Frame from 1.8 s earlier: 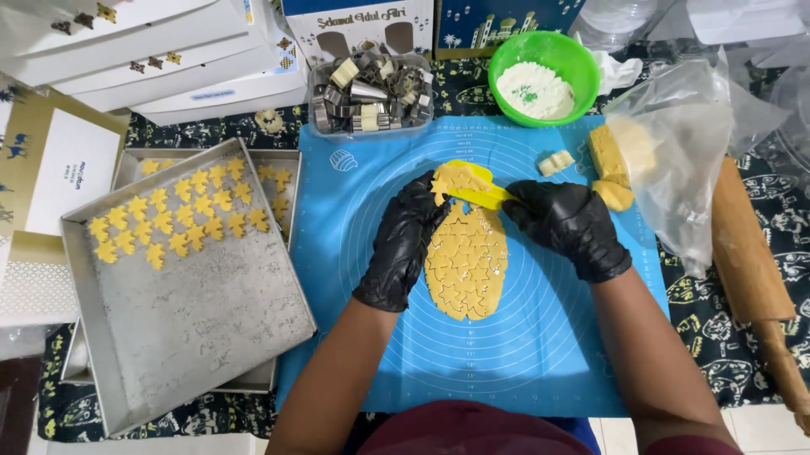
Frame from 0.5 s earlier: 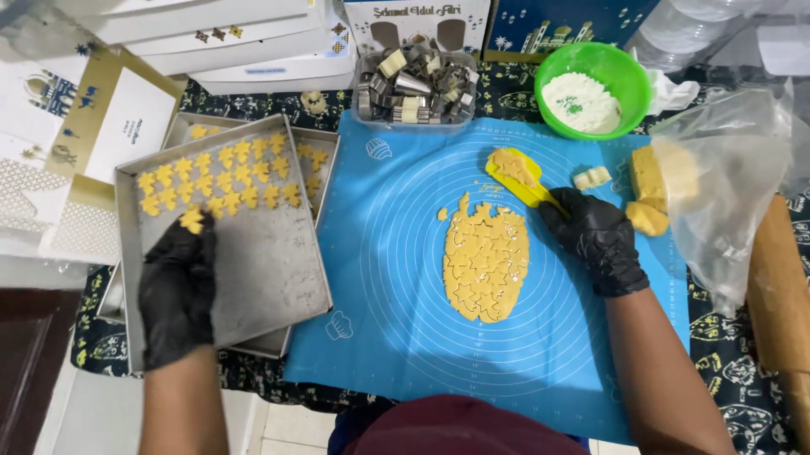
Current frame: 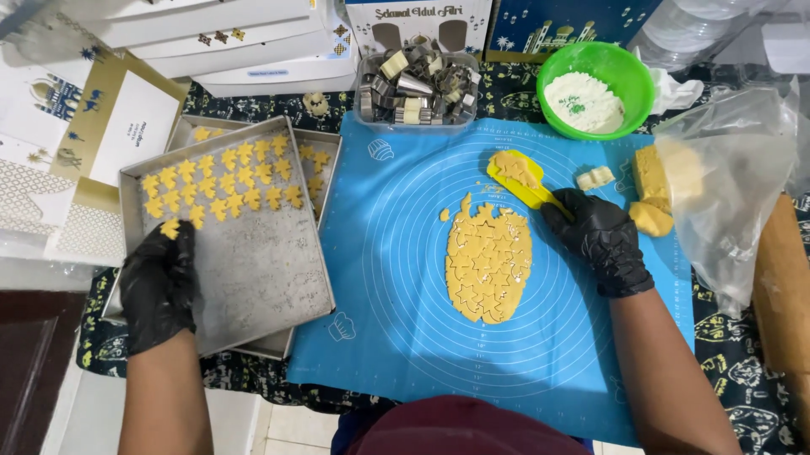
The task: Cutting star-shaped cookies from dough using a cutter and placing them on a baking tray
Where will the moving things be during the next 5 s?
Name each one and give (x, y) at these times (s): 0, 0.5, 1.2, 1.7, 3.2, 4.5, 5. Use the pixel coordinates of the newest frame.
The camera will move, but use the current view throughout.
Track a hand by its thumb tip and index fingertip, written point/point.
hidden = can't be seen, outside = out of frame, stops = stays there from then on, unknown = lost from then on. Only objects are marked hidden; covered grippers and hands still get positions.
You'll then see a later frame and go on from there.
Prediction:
yellow plastic spatula: (532, 188) (530, 192) (528, 189) (539, 185) (519, 197) (552, 179) (527, 189)
ragged dough scrap: (513, 167) (513, 170) (511, 169) (523, 160) (498, 179) (507, 181) (499, 182)
left hand: (183, 232)/(171, 227) (143, 233)/(144, 224) (178, 226)/(162, 228) (370, 202)/(354, 176) (461, 186)/(464, 146) (502, 209)/(498, 162) (488, 202)/(488, 150)
right hand: (548, 212)/(558, 190) (546, 212)/(556, 192) (543, 216)/(556, 197) (560, 212)/(569, 189) (577, 208)/(572, 190) (554, 209)/(573, 185) (540, 219)/(557, 195)

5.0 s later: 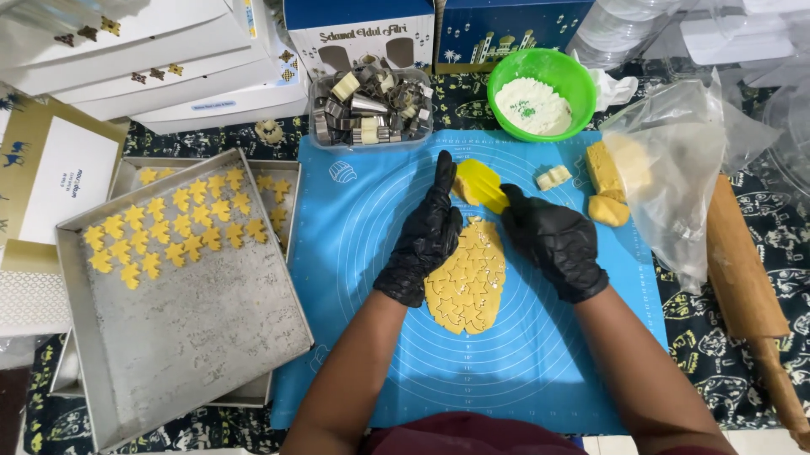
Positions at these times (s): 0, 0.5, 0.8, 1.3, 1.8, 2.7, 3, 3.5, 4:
yellow plastic spatula: (490, 192) (481, 175) (484, 181) (474, 189) (462, 192) (465, 192) (484, 178) (514, 177) (538, 207)
ragged dough scrap: (462, 190) (444, 198) (444, 198) (438, 198) hidden hidden hidden (439, 202) (440, 199)
left hand: (454, 210)/(447, 161) (436, 197)/(409, 153) (424, 202)/(399, 156) (447, 215)/(438, 173) (455, 199)/(444, 181) (447, 197)/(447, 187) (444, 192)/(444, 188) (438, 218)/(445, 180) (458, 215)/(435, 154)
right hand: (506, 220)/(519, 194) (500, 211)/(510, 183) (503, 212)/(511, 182) (508, 204)/(513, 171) (489, 227)/(490, 192) (480, 220)/(486, 191) (500, 211)/(508, 183) (524, 200)/(544, 176) (555, 223)/(558, 208)

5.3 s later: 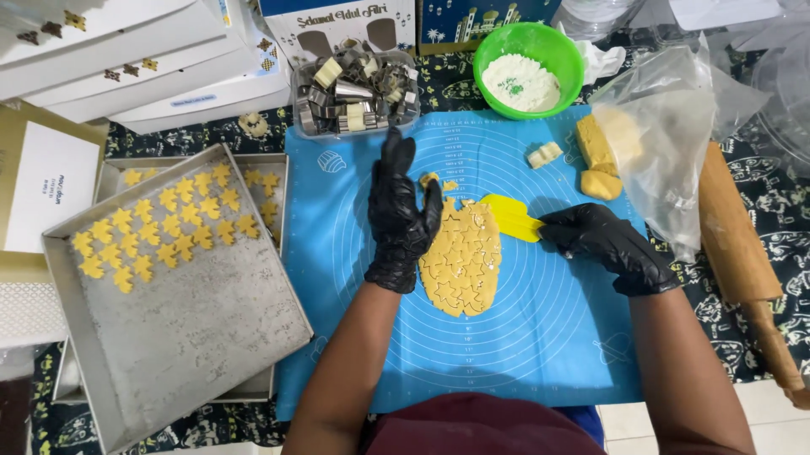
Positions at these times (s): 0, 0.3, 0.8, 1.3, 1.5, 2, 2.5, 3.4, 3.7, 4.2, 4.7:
yellow plastic spatula: (519, 222) (518, 223) (519, 220) (519, 218) (522, 214) (517, 212) (527, 205) (538, 198) stops
star-shaped dough cookie: (478, 216) (478, 216) (478, 216) (480, 213) (485, 207) (478, 201) (471, 195) (269, 215) (126, 276) (91, 288) (100, 286)
left hand: (438, 184)/(409, 142) (435, 188)/(428, 167) (430, 201)/(413, 171) (443, 203)/(433, 174) (453, 202)/(449, 177) (483, 203)/(463, 175) (462, 195)/(451, 169) (259, 228)/(262, 203) (116, 297)/(112, 275) (86, 287)/(64, 280) (84, 292)/(64, 281)
right hand: (549, 256)/(547, 206) (545, 249)/(544, 206) (544, 243)/(544, 211) (541, 233)/(543, 212) (546, 228)/(546, 213) (544, 230)/(544, 205) (552, 241)/(554, 211) (561, 216)/(560, 198) (557, 218)/(559, 201) stops

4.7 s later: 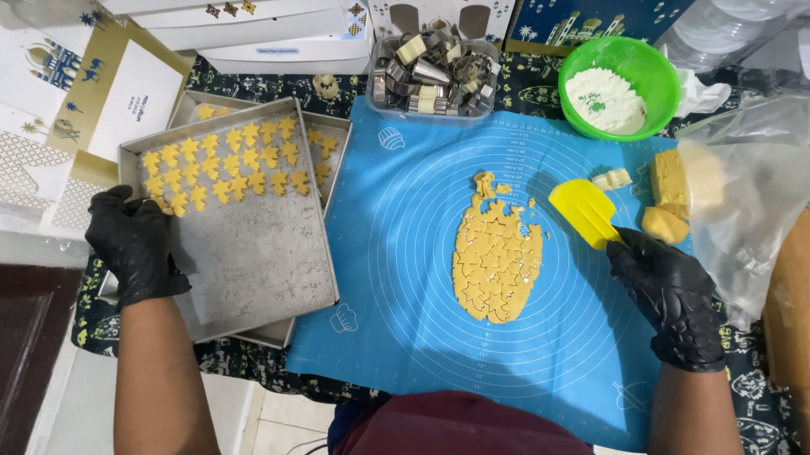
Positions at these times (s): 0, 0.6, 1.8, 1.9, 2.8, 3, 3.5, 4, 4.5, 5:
yellow plastic spatula: (592, 221) (594, 220) (559, 214) (553, 218) (554, 271) (553, 274) (555, 270) (555, 268) (555, 265) (557, 257)
star-shaped dough cookie: hidden hidden hidden hidden (514, 249) (514, 249) (514, 249) (518, 248) (519, 244) (523, 234)
dough edge strip: hidden hidden hidden hidden (533, 250) (533, 250) (535, 249) (536, 247) (540, 242) (547, 232)
left hand: (144, 206)/(130, 192) (101, 203)/(89, 187) (487, 222)/(458, 173) (485, 221)/(456, 172) (481, 220)/(456, 172) (484, 217)/(455, 170) (483, 216)/(456, 170) (484, 220)/(460, 175) (483, 222)/(461, 177) (486, 227)/(478, 177)
right hand: (612, 251)/(619, 227) (614, 251)/(620, 228) (577, 264)/(594, 222) (569, 267)/(584, 224) (579, 304)/(578, 270) (574, 306)/(577, 273) (571, 291)/(577, 264) (568, 275)/(578, 264) (574, 276)/(580, 264) (575, 270)/(583, 253)

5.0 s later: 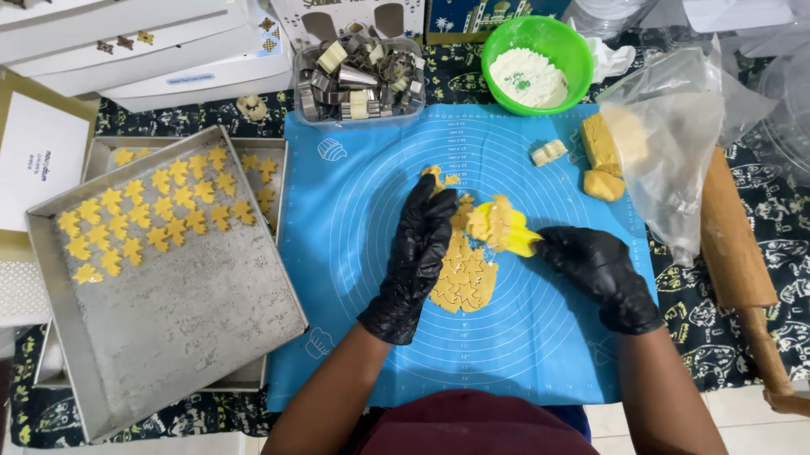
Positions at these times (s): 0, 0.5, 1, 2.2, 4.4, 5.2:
yellow plastic spatula: (516, 236) (503, 238) (509, 237) (521, 226) (524, 222) (524, 207)
star-shaped dough cookie: (478, 222) (466, 222) (467, 224) (64, 291) (93, 297) (93, 297)
star-shaped dough cookie: (497, 235) (481, 237) (489, 236) (506, 224) (508, 218) (501, 216)
dough edge strip: (501, 215) (482, 216) (491, 216) (512, 201) (520, 196) (508, 199)
left hand: (443, 222)/(424, 174) (460, 227)/(435, 183) (459, 228)/(430, 179) (64, 298)/outside (406, 255)/(397, 214) (475, 227)/(477, 199)
right hand: (535, 245)/(539, 228) (532, 282)/(529, 234) (532, 260)/(531, 224) (546, 245)/(546, 225) (548, 245)/(547, 222) (546, 232)/(553, 216)

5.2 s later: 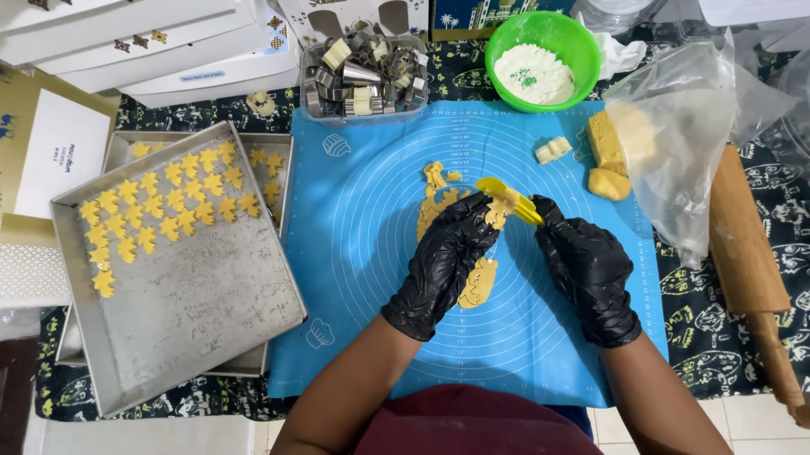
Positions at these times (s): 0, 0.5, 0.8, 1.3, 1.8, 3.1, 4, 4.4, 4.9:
yellow plastic spatula: (520, 206) (543, 196) (554, 197) (568, 192) (544, 201) stops
star-shaped dough cookie: (497, 215) (498, 214) (495, 210) (485, 199) (306, 212) (249, 230) (256, 237) (259, 232) (258, 230)
left hand: (473, 225)/(475, 198) (484, 217)/(484, 195) (481, 210)/(480, 192) (451, 212)/(465, 187) (300, 239)/(296, 202) (246, 246)/(236, 234) (258, 252)/(241, 232) (257, 246)/(243, 230) (395, 249)/(398, 222)
right hand: (542, 231)/(549, 216) (553, 230)/(563, 210) (562, 232)/(574, 205) (579, 225)/(591, 200) (563, 231)/(568, 203) (554, 234)/(557, 203) (559, 236)/(559, 206) (559, 236)/(560, 206) (567, 233)/(558, 200)

